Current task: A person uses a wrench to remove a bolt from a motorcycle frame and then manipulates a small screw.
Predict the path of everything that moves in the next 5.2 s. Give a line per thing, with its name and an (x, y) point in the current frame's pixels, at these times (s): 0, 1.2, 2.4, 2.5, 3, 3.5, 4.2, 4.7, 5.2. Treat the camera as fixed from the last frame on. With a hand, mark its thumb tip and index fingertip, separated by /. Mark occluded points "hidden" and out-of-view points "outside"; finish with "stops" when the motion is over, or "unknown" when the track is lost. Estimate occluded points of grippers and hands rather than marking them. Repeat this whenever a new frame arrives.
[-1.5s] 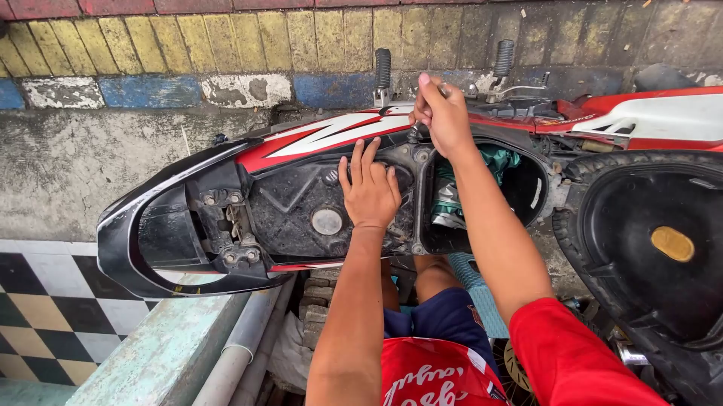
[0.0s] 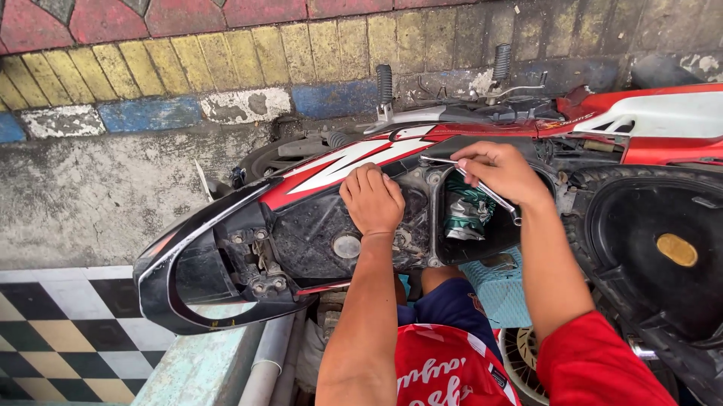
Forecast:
silver ring wrench: (454, 164) (439, 159) (446, 152) (443, 153) (442, 157) (458, 146) (447, 151) (440, 154) (441, 154)
right hand: (465, 167)/(456, 159) (433, 163)/(439, 173) (458, 162)/(444, 160) (457, 166)/(450, 168) (445, 175)/(443, 178) (464, 143)/(455, 144) (434, 157)/(439, 162) (450, 153)/(446, 161) (439, 157)/(447, 168)

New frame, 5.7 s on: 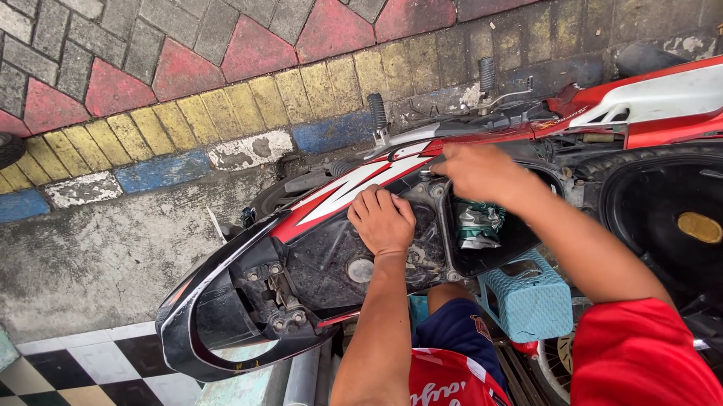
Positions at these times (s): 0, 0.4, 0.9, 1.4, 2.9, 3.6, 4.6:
silver ring wrench: (438, 167) (446, 164) (438, 163) (439, 165) (432, 157) (430, 156) (433, 150)
right hand: (454, 178)/(439, 175) (462, 159)/(446, 161) (444, 172)/(435, 175) (447, 179)/(439, 178) (426, 172)/(427, 168) stops

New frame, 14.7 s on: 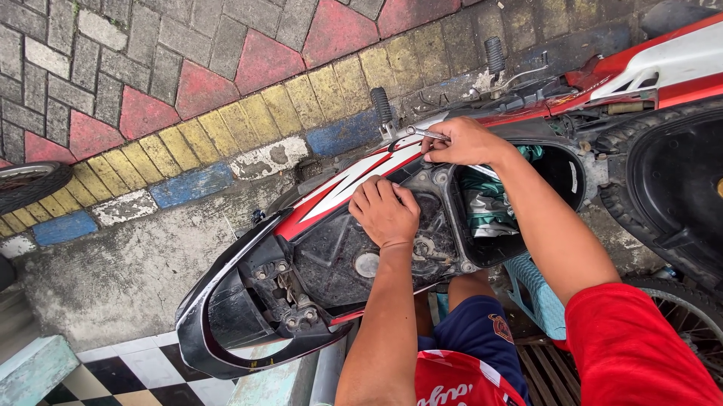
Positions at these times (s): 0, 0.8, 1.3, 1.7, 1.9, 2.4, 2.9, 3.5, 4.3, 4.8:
silver ring wrench: (436, 135) (436, 136) (436, 136) (437, 137) (436, 136) (434, 142) (425, 150) (421, 152) (422, 146) (425, 146)

